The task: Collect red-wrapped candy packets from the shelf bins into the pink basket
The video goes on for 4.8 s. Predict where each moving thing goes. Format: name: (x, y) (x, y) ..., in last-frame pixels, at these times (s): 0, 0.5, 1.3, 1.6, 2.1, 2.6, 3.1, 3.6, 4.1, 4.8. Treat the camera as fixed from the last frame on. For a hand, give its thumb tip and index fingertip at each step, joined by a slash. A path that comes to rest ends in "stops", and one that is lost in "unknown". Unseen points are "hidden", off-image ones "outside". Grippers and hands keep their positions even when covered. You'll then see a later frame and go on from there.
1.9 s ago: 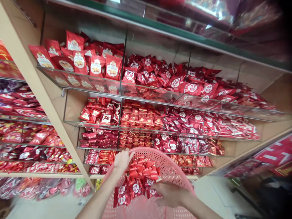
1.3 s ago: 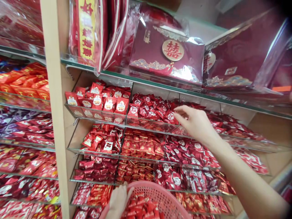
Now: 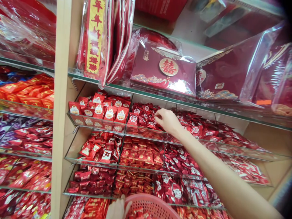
pink plastic basket: (147, 209) (148, 209) (147, 209) (148, 209) (147, 209) (145, 216) (145, 216) (145, 215) outside outside
bunch of dark red candy packets: hidden hidden hidden (154, 122) (146, 119) (148, 120) (149, 120) (152, 119) (158, 120) outside
right hand: (156, 117)/(155, 118) (154, 126)/(149, 121) (148, 126)/(150, 121) (149, 127)/(149, 120) (141, 117)/(146, 117) (139, 122)/(145, 117) (142, 119)/(146, 118) (146, 115)/(149, 115) (155, 115)/(154, 115) outside

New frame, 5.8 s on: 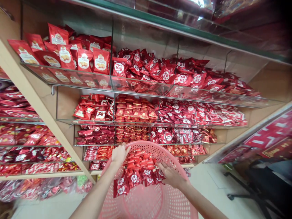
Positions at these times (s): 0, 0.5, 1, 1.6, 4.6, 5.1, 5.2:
bunch of dark red candy packets: (158, 175) (158, 174) (157, 175) (147, 175) hidden hidden hidden
right hand: (166, 181)/(157, 163) (165, 177)/(156, 162) (157, 176)/(152, 157) (143, 179)/(139, 161) (113, 70)/(124, 59) (118, 51)/(127, 56) (117, 54)/(127, 57)

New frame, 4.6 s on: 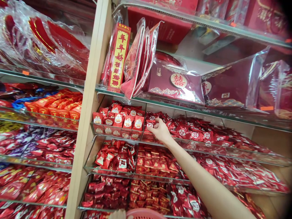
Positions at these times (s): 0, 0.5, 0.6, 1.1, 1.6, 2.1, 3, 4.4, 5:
bunch of red candy packets with white round labels: (150, 125) (150, 126) (150, 126) (150, 126) (152, 127) (152, 125) outside outside outside
right hand: (148, 127)/(154, 119) (152, 116)/(156, 118) (151, 117)/(155, 118) (148, 117)/(156, 113) (148, 126)/(151, 125) (145, 126)/(149, 125) outside outside outside

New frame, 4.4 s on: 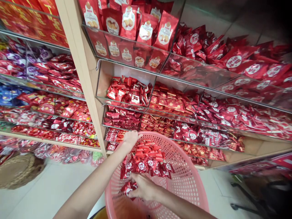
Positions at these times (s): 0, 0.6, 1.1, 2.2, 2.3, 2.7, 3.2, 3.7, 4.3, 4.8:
bunch of red candy packets with white round labels: (130, 189) (129, 191) (127, 185) stops
right hand: (129, 199)/(128, 182) (133, 204)/(133, 182) (129, 196)/(131, 181) (134, 191)/(132, 180) (132, 190)/(131, 178) (129, 158)/(128, 152) (125, 158)/(123, 153) (122, 160)/(123, 155) (123, 157)/(121, 153) (123, 161)/(125, 160)

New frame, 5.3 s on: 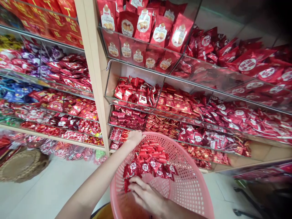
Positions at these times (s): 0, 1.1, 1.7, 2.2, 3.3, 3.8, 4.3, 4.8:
pink plastic basket: (161, 181) (160, 181) (156, 161) (161, 145) (157, 139) (158, 140) stops
bunch of dark red candy packets: hidden hidden hidden (204, 41) (203, 38) (206, 37) (195, 36) (194, 36)
right hand: (136, 195)/(127, 189) (134, 187)/(135, 185) (171, 129)/(169, 130) (208, 49)/(207, 36) (195, 47)/(209, 40) (201, 38)/(207, 42) (187, 41)/(195, 43) (186, 46)/(190, 27)

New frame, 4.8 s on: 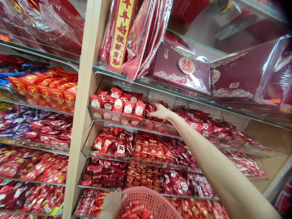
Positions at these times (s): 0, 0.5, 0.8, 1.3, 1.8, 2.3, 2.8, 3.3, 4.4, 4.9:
pink plastic basket: (144, 206) (144, 208) (145, 210) (147, 218) outside outside outside outside outside (146, 213)
bunch of dark red candy packets: (151, 109) (152, 110) (155, 108) (162, 111) (144, 191) outside outside outside hidden hidden
left hand: (123, 193)/(119, 192) (123, 193)/(119, 191) (124, 193)/(119, 192) (125, 193)/(119, 193) (127, 194)/(121, 195) (131, 193)/(121, 196) (130, 193)/(121, 196) (130, 194)/(121, 196) (127, 194)/(120, 195) (125, 193)/(120, 195)
right hand: (148, 115)/(149, 105) (148, 117)/(151, 103) (153, 115)/(154, 102) (161, 118)/(160, 103) (148, 207)/(141, 174) outside outside outside (140, 209)/(135, 197) (177, 121)/(178, 114)

